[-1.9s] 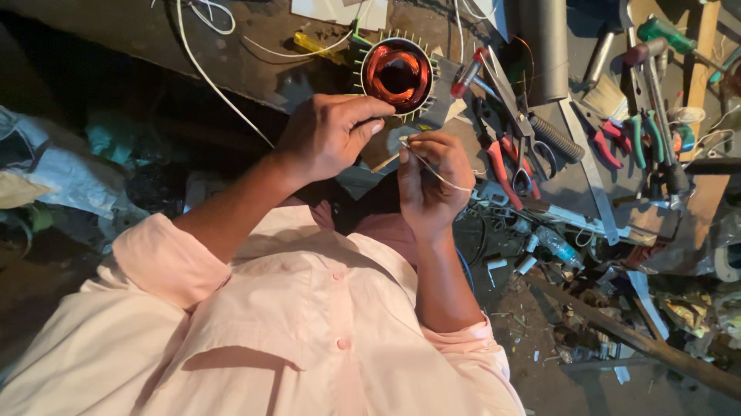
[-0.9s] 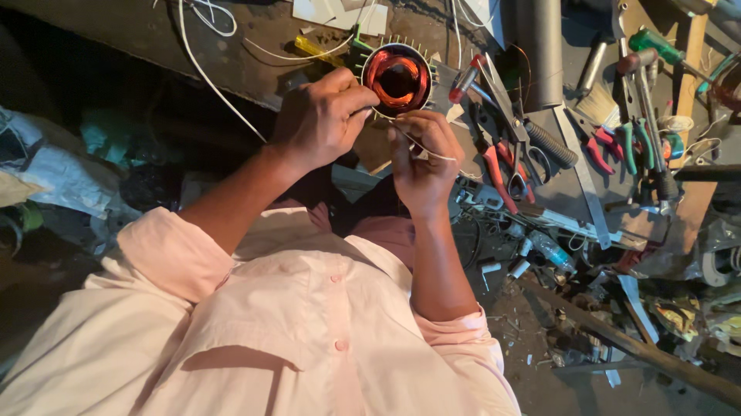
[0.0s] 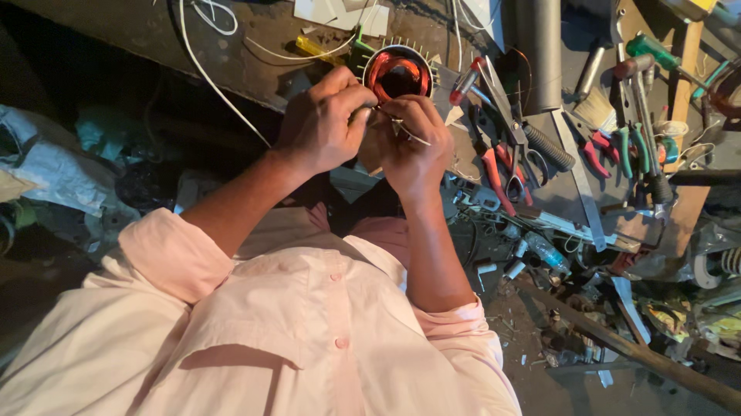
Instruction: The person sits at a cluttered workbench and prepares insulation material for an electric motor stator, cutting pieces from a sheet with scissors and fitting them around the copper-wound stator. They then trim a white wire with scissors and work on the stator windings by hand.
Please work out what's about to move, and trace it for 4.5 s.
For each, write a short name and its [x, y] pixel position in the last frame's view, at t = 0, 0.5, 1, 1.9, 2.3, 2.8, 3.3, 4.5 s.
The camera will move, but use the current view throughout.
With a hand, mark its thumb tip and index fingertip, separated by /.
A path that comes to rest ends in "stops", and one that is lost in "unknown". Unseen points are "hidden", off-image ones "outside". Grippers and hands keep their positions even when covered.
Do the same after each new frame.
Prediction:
large metal scissors: [514, 128] [514, 128] [514, 128] [514, 128] [514, 128] [514, 128] [514, 128] [402, 207]
short white insulation sleeve: [408, 133] [406, 132] hidden hidden hidden [389, 118] stops
long thin white wire sleeving: [306, 59] [306, 59] [306, 59] [306, 59] [306, 59] [306, 59] [306, 59] [302, 20]
left hand: [364, 113]/[370, 102] [385, 138]/[387, 117] [418, 138]/[419, 124] [406, 130]/[411, 109] [396, 121]/[401, 107] [368, 107]/[370, 93] [276, 62]/[276, 41] [261, 59]/[265, 58]
right hand: [381, 115]/[387, 108] [383, 117]/[385, 104] [381, 116]/[393, 106] [425, 131]/[436, 122] [420, 117]/[424, 119] [420, 128]/[432, 119] [477, 200]/[482, 201] [423, 285]/[409, 254]

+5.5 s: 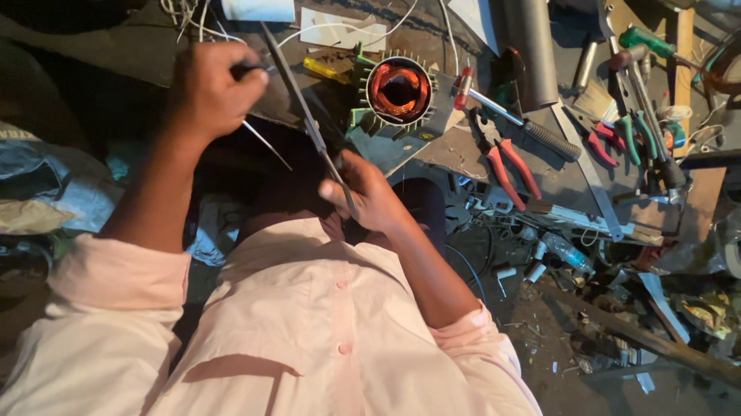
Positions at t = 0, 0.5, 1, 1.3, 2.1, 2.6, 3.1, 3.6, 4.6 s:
large metal scissors: [313, 129] [519, 218] [505, 97] [524, 105] stops
short white insulation sleeve: hidden [287, 161] [366, 189] [394, 183] [467, 95] hidden hidden hidden [509, 164]
long thin white wire sleeving: [330, 25] [359, 39] stops
left hand: [261, 73]/[257, 69] [279, 143]/[279, 137] [361, 175]/[360, 167] [392, 179]/[391, 172] [394, 56]/[393, 20] [467, 75]/[460, 75] [452, 87]/[458, 91] [479, 110]/[476, 107] [451, 129]/[472, 119]
right hand: [324, 192]/[335, 184] [501, 247]/[515, 241] [494, 132]/[508, 119] [402, 200]/[409, 187] [437, 112]/[458, 99] [465, 104]/[471, 98] [513, 112]/[518, 113] [438, 105]/[446, 107] [498, 163]/[517, 154]

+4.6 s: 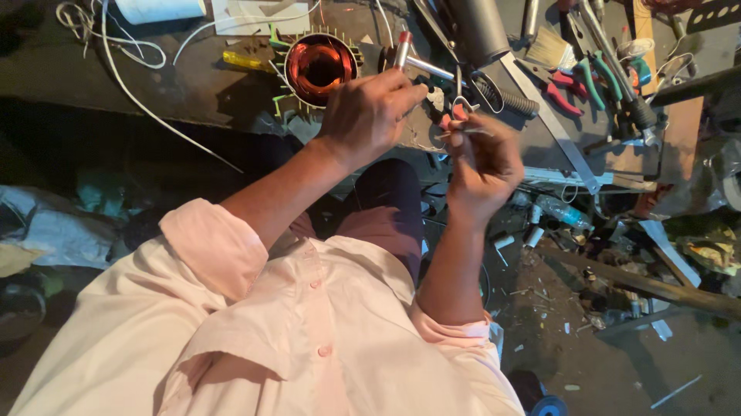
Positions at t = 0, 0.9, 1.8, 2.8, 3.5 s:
short white insulation sleeve: [469, 131] [452, 145] [453, 143] [462, 113] [437, 87]
left hand: [405, 103]/[424, 89] [408, 110]/[430, 95] [414, 111]/[432, 100] [386, 80]/[396, 77] [372, 68]/[378, 57]
right hand: [457, 131]/[475, 118] [443, 142]/[455, 138] [446, 141]/[456, 137] [435, 104]/[443, 96] [409, 78]/[411, 70]

